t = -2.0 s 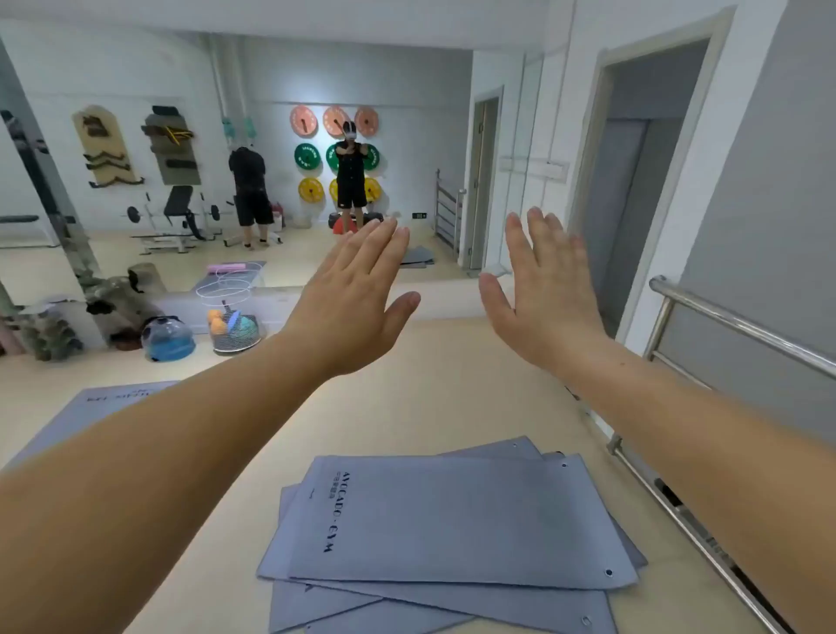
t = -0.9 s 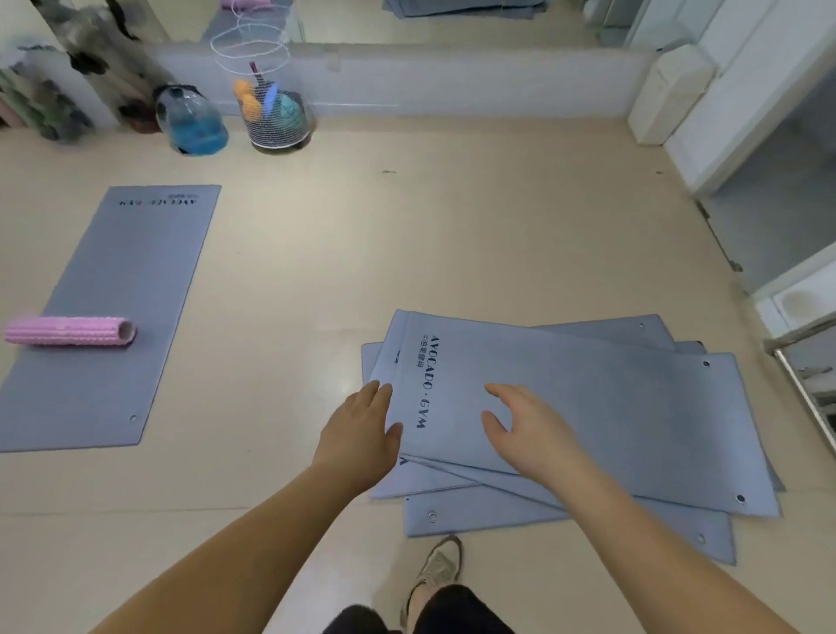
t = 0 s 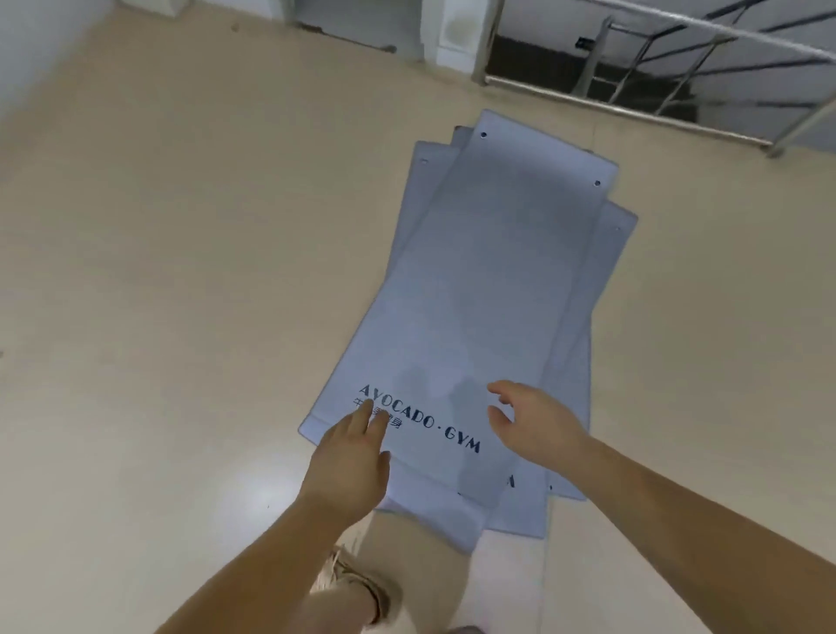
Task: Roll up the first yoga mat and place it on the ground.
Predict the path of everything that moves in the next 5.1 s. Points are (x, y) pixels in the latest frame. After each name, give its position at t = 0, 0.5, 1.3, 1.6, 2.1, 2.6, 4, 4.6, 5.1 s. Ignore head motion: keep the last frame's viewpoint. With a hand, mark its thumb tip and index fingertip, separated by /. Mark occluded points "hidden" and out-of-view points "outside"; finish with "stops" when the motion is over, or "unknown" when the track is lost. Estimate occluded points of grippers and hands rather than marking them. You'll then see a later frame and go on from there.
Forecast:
grey-blue yoga mat with black underside: (470, 294) (470, 294) (474, 303) (473, 303) (466, 330) (466, 337) (461, 352) (462, 354) (446, 383)
left hand: (379, 468)/(379, 427) (393, 439)/(400, 425) (364, 455)/(379, 435) (392, 435)/(393, 429) (433, 440)/(426, 440) (411, 464)/(424, 416) (405, 466)/(419, 421) (402, 451)/(419, 415) (404, 457)/(411, 417)
right hand: (493, 407)/(489, 384) (445, 464)/(450, 464) (419, 475)/(427, 463) (426, 455)/(424, 447) (459, 458)/(466, 443) (442, 470)/(457, 416) (451, 438)/(465, 413) (448, 468)/(452, 422) (450, 476)/(453, 430)

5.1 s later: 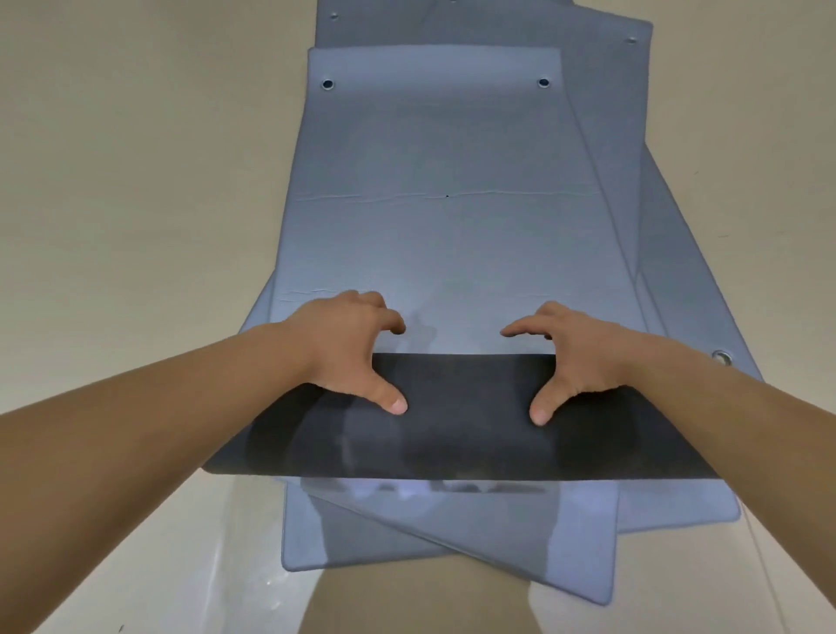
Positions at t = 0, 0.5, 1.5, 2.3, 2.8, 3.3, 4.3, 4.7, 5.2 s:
grey-blue yoga mat with black underside: (451, 327) (455, 324) (448, 276) (452, 365) (429, 316) (426, 294) (380, 318) (364, 275) (348, 247)
left hand: (407, 408)/(403, 329) (401, 439)/(405, 346) (389, 366)/(389, 274) (384, 421)/(383, 365) (402, 393)/(380, 330) (379, 383)/(359, 283) (355, 469)/(312, 347) (284, 386)/(277, 315) (272, 382)/(234, 313)
right hand: (529, 426)/(500, 336) (509, 359)/(512, 308) (479, 351)/(484, 269) (510, 407)/(475, 323) (448, 370)/(439, 269) (437, 329)/(443, 264) (344, 278)/(380, 269) (335, 320)/(360, 276) (291, 296)/(312, 226)

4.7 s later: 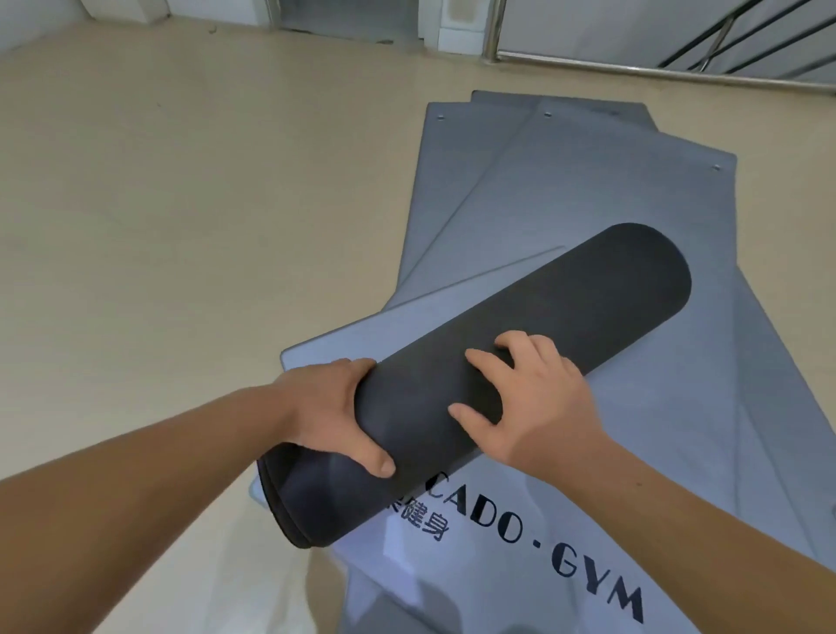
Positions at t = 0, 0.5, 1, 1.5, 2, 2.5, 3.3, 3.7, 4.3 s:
grey-blue yoga mat with black underside: (486, 366) (474, 336) (442, 319) (229, 337) (19, 365) outside outside outside outside
left hand: (399, 470)/(386, 388) (384, 461)/(349, 379) (338, 413)/(327, 354) (205, 477)/(185, 449) outside outside outside outside outside
right hand: (455, 408)/(475, 363) (412, 375)/(434, 307) (393, 373)/(483, 333) (218, 393)/(286, 320) outside/(49, 386) outside outside outside outside

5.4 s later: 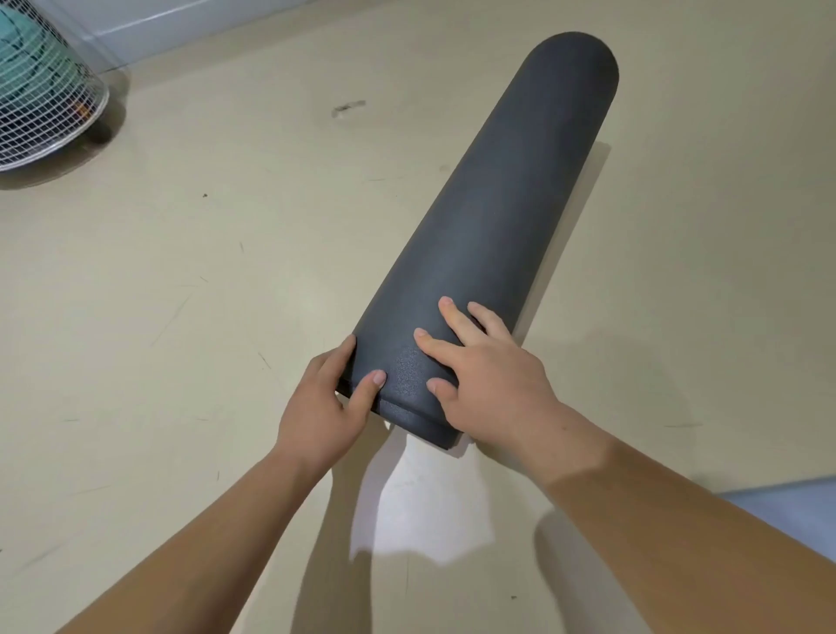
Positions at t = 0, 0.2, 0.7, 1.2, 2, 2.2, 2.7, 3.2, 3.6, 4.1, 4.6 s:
grey-blue yoga mat with black underside: (490, 229) (493, 232) (490, 232) (466, 225) (473, 232) (503, 242) (496, 237) (515, 249) (497, 236) (471, 233) (475, 229)
left hand: (377, 372)/(356, 333) (380, 365)/(357, 323) (451, 405)/(388, 339) (414, 392)/(359, 312) (421, 370)/(399, 337) (448, 394)/(395, 314) (439, 393)/(386, 319) (430, 362)/(405, 325) (404, 352)/(391, 347) (370, 337)/(375, 325) (409, 336)/(400, 319)
right hand: (430, 370)/(415, 319) (453, 363)/(437, 318) (484, 398)/(446, 346) (449, 409)/(416, 337) (483, 392)/(467, 341) (476, 397)/(444, 342) (471, 411)/(428, 347) (480, 391)/(451, 343) (488, 402)/(458, 357) (457, 413)/(424, 356) (510, 409)/(489, 378)

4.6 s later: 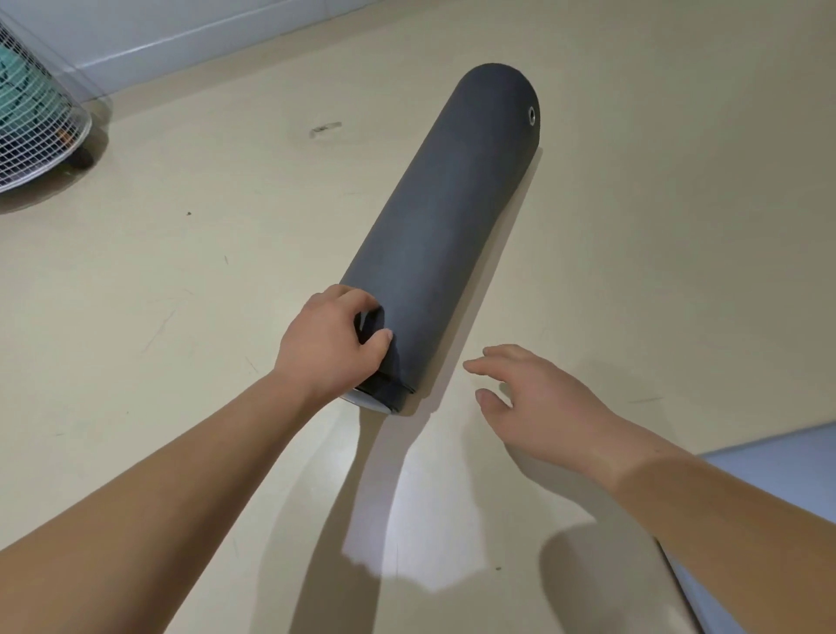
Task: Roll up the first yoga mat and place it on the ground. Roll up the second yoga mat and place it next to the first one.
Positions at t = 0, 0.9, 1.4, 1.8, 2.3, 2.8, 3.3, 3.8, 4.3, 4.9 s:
grey-blue yoga mat with black underside: (441, 225) (535, 277) hidden hidden hidden hidden hidden hidden hidden hidden
grey-blue yoga mat with black underside: (784, 477) (784, 477) outside hidden hidden hidden hidden hidden hidden hidden
left hand: (388, 327)/(380, 313) (778, 560)/(784, 524) outside outside outside outside outside outside outside outside
right hand: (483, 386)/(463, 362) outside outside outside outside outside outside unknown

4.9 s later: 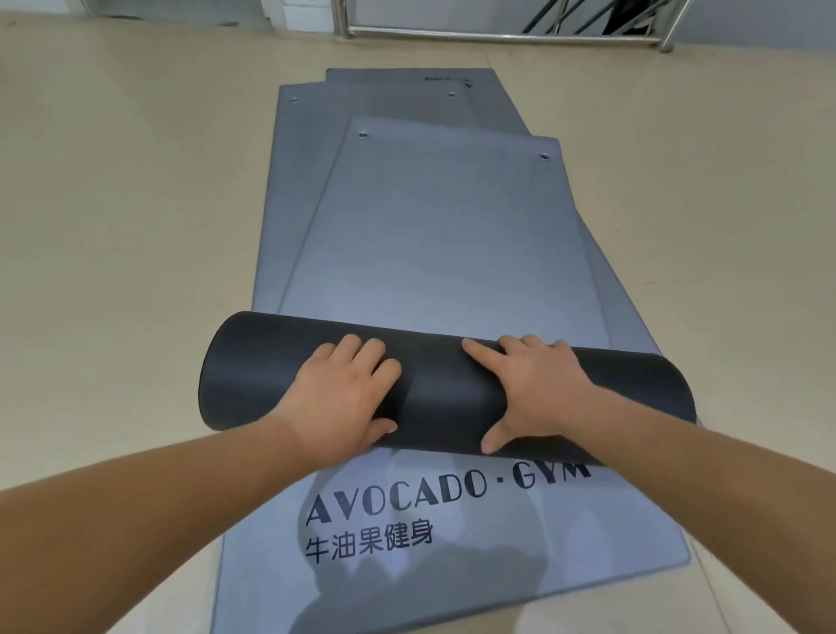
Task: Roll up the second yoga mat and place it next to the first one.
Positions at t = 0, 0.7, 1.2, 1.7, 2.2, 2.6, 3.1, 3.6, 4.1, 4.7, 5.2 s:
grey-blue yoga mat with black underside: (451, 340) (447, 322) (466, 397) (460, 369) (451, 356) (465, 358) (457, 402) (424, 353) (402, 320) (393, 285) (395, 266)
left hand: (397, 429)/(391, 367) (368, 414)/(379, 327) (377, 479)/(406, 422) (388, 388)/(370, 359) (375, 458)/(377, 345) (388, 441)/(380, 374) (397, 427)/(375, 389) (365, 484)/(331, 357) (318, 399)/(305, 325) (297, 406)/(268, 332) (273, 358)/(257, 278)
right hand: (474, 449)/(463, 335) (471, 422)/(473, 313) (559, 492)/(506, 394) (501, 341)/(510, 321) (470, 445)/(471, 328) (477, 438)/(467, 339) (460, 421)/(446, 323) (390, 303)/(405, 309) (361, 403)/(372, 303) (332, 323)/(356, 267) (315, 297)/(335, 266)

